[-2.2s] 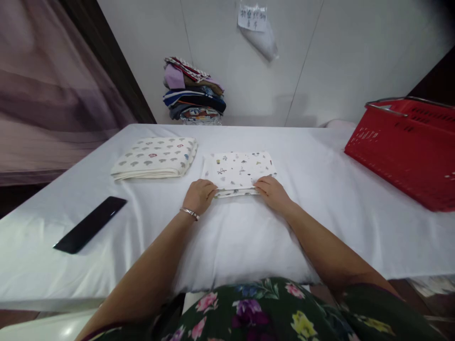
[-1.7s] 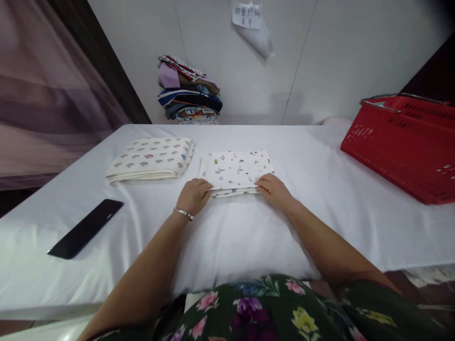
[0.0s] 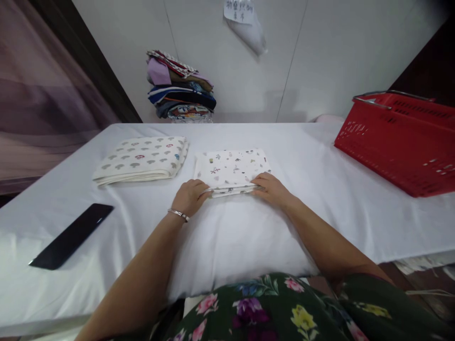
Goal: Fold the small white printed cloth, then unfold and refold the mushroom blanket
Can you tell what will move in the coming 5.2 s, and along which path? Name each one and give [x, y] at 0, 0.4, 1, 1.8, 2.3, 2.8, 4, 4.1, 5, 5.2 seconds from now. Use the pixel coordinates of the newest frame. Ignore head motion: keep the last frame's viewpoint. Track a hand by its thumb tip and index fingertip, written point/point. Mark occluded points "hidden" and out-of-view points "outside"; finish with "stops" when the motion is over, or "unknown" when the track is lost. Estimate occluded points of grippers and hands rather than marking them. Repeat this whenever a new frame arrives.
left hand: [211, 192]/[210, 191] [215, 194]/[212, 189] [216, 194]/[213, 188] [217, 195]/[215, 185] [214, 191]/[215, 186] [208, 194]/[212, 187] [201, 200]/[210, 192] stops
right hand: [253, 191]/[249, 185] [255, 187]/[249, 183] [254, 186]/[249, 184] [254, 192]/[247, 185] [257, 184]/[250, 180] [260, 186]/[253, 182] [261, 193]/[254, 179] [257, 195]/[250, 179] [225, 201]/[209, 194] [224, 202]/[209, 195]

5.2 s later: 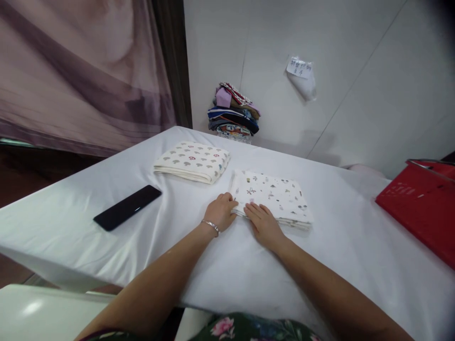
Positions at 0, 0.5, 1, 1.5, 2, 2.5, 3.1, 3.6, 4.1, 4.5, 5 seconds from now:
small white printed cloth: [270, 197] [270, 197] [268, 197] [267, 197] [268, 198] [267, 197] [265, 196] [266, 196] [281, 214] [280, 215] [262, 203]
left hand: [234, 213]/[237, 207] [234, 213]/[237, 205] [232, 213]/[231, 201] [231, 212]/[228, 207] [231, 211]/[228, 202] [235, 204]/[228, 201] [231, 206]/[227, 202] [236, 197]/[227, 190] [262, 225]/[256, 228] [255, 196]/[250, 195] [237, 200]/[233, 205]
right hand: [254, 221]/[242, 209] [244, 219]/[236, 207] [235, 213]/[232, 206] [237, 212]/[233, 205] [237, 213]/[232, 206] [238, 215]/[232, 206] [300, 219]/[296, 211] [298, 208]/[302, 200] [311, 195]/[314, 187] [312, 199]/[315, 194] [284, 181]/[285, 173]

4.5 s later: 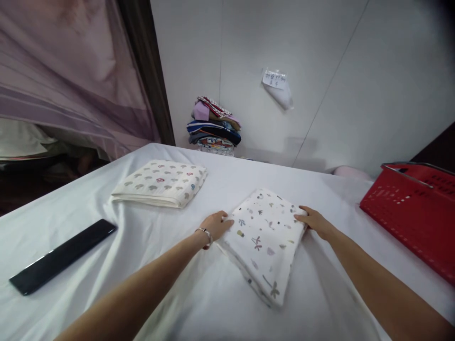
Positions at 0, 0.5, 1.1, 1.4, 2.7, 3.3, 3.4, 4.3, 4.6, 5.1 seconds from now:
small white printed cloth: [262, 238] [241, 226] [242, 226] [246, 229] [252, 234] [255, 232] [252, 232] [249, 234] stops
left hand: [231, 220]/[227, 218] [209, 229]/[206, 233] [210, 233]/[204, 230] [220, 246]/[214, 239] unknown
right hand: [294, 214]/[299, 207] [265, 197]/[267, 187] [267, 212]/[278, 202] [271, 230]/[279, 212] [241, 262]/[235, 240] unknown

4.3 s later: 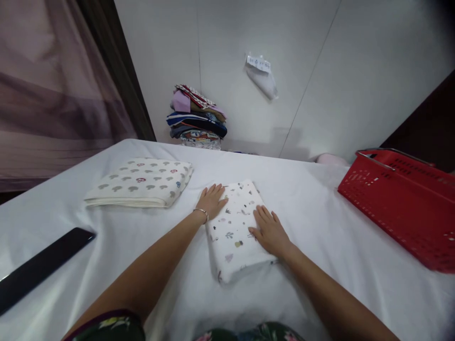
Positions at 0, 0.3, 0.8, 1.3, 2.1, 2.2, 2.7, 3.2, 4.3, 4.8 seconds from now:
left hand: [226, 199]/[224, 188] [229, 193]/[227, 185] [244, 184]/[247, 178] [249, 183]/[250, 182] [249, 183]/[253, 182] [250, 183]/[253, 182] [251, 184]/[254, 180] [256, 196]/[260, 189] [228, 217]/[220, 203] [239, 265]/[238, 240]
right hand: [250, 228]/[252, 211] [255, 218]/[254, 204] [261, 206]/[261, 206] [264, 205]/[263, 207] [259, 205]/[258, 201] [260, 202]/[259, 199] [263, 204]/[264, 205] [259, 207]/[260, 199] [260, 223]/[259, 207] [264, 249]/[260, 230]

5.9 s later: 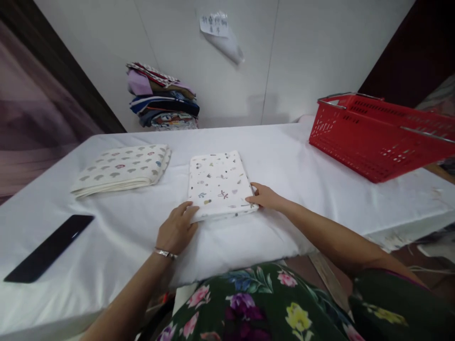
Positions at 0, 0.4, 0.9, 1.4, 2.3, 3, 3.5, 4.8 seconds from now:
left hand: [194, 220]/[199, 208] [198, 221]/[194, 207] [195, 223]/[194, 211] [190, 224]/[195, 213] [183, 224]/[188, 216] [205, 184]/[200, 175] [206, 173]/[199, 165] [197, 184]/[189, 178]
right hand: [247, 198]/[248, 185] [256, 196]/[253, 190] [258, 211]/[250, 203] [256, 210]/[248, 205] [246, 211]/[241, 204] [222, 186]/[223, 171] [227, 169]/[232, 160] [245, 187]/[245, 175]

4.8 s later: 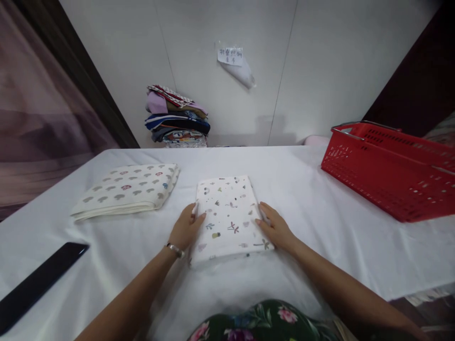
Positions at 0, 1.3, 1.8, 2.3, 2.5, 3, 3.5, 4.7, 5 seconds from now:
right hand: [257, 220]/[256, 205] [249, 197]/[254, 201] [248, 188]/[253, 193] [249, 194]/[256, 201] [253, 211]/[260, 216] [254, 213]/[261, 218] [250, 217]/[259, 225] [238, 202]/[242, 189] [240, 202]/[243, 189]

